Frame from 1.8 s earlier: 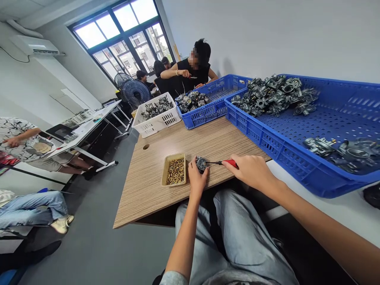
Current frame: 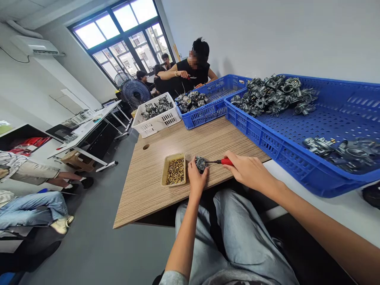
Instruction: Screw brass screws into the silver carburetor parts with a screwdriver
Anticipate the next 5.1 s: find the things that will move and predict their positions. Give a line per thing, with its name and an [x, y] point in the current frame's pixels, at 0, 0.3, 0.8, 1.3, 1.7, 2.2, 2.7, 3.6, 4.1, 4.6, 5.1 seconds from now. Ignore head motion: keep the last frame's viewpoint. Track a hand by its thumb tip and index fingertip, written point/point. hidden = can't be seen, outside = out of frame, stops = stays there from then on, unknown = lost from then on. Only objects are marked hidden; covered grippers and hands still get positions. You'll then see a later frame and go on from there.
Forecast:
red-handled screwdriver: [223, 162] [223, 161] [223, 161] [224, 162] [223, 161] [224, 162] [224, 162] [234, 151] [236, 150] [239, 152] [240, 154]
silver carburetor part: [201, 164] [201, 164] [201, 164] [201, 164] [201, 164] [201, 164] [201, 164] [208, 159] [206, 159] [204, 161] [198, 164]
left hand: [206, 167]/[197, 156] [206, 167]/[196, 156] [206, 167]/[197, 156] [206, 167]/[197, 156] [206, 167]/[196, 156] [206, 167]/[196, 156] [206, 167]/[196, 156] [213, 162]/[207, 159] [211, 156]/[203, 158] [204, 159]/[202, 155] [191, 156]/[192, 154]
right hand: [227, 164]/[228, 163] [230, 164]/[226, 165] [226, 165]/[228, 164] [227, 164]/[229, 163] [227, 164]/[229, 164] [226, 165]/[230, 164] [226, 165]/[229, 164] [234, 151]/[239, 152] [238, 148]/[243, 151] [240, 151]/[245, 154] [240, 153]/[245, 156]

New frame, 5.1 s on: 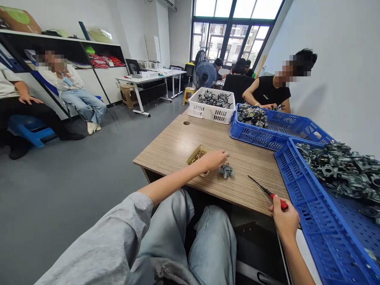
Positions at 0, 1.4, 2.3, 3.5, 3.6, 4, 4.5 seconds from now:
red-handled screwdriver: [271, 196] [270, 194] [269, 193] [270, 192] [270, 193] [270, 193] [278, 186]
left hand: [225, 160]/[226, 159] [198, 151]/[199, 150] [206, 151]/[204, 152] [228, 171]/[231, 172] [229, 173]/[231, 173] [233, 180]/[234, 167] [231, 178]/[231, 163]
right hand: [274, 194]/[273, 201] [275, 195]/[272, 200] [276, 194]/[272, 199] [276, 194]/[272, 199] [276, 194]/[272, 199] [276, 193]/[272, 198] [282, 188]/[281, 187]

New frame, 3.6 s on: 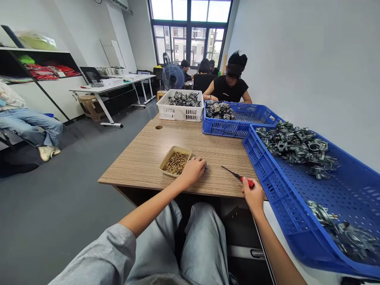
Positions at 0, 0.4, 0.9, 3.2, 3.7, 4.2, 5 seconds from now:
red-handled screwdriver: [240, 178] [240, 178] [244, 169] [241, 170] [235, 174] [228, 174] [227, 174]
left hand: [202, 168]/[205, 168] [208, 174]/[207, 162] [206, 173]/[203, 158] unknown
right hand: [243, 177]/[243, 182] [243, 177]/[242, 182] [246, 171]/[246, 170] [245, 175]/[244, 168] [238, 176]/[238, 175] [230, 175]/[231, 176] [229, 178]/[232, 172]

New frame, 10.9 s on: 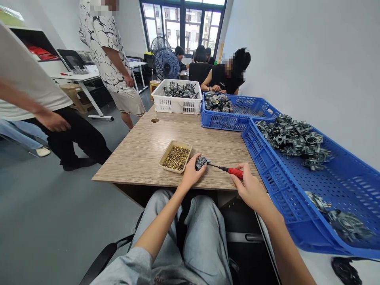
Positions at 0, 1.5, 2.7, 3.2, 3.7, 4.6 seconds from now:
red-handled screwdriver: [228, 170] [228, 170] [232, 170] [235, 164] [232, 165] [229, 165]
right hand: [233, 175]/[235, 172] [233, 175]/[235, 172] [238, 170]/[238, 170] [241, 166]/[241, 163] [238, 166]/[238, 163] [234, 167]/[233, 164]

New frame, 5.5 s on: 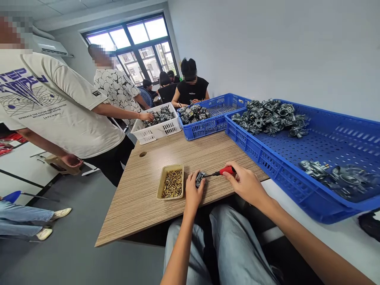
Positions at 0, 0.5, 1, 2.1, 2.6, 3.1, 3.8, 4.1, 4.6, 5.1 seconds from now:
right hand: [224, 172]/[224, 170] [224, 176]/[221, 170] [224, 176]/[222, 172] [225, 179]/[224, 174] [224, 178]/[227, 175] [228, 175]/[226, 172] [232, 177]/[220, 176] [231, 178]/[220, 176] [232, 177]/[221, 175] [234, 178]/[218, 176]

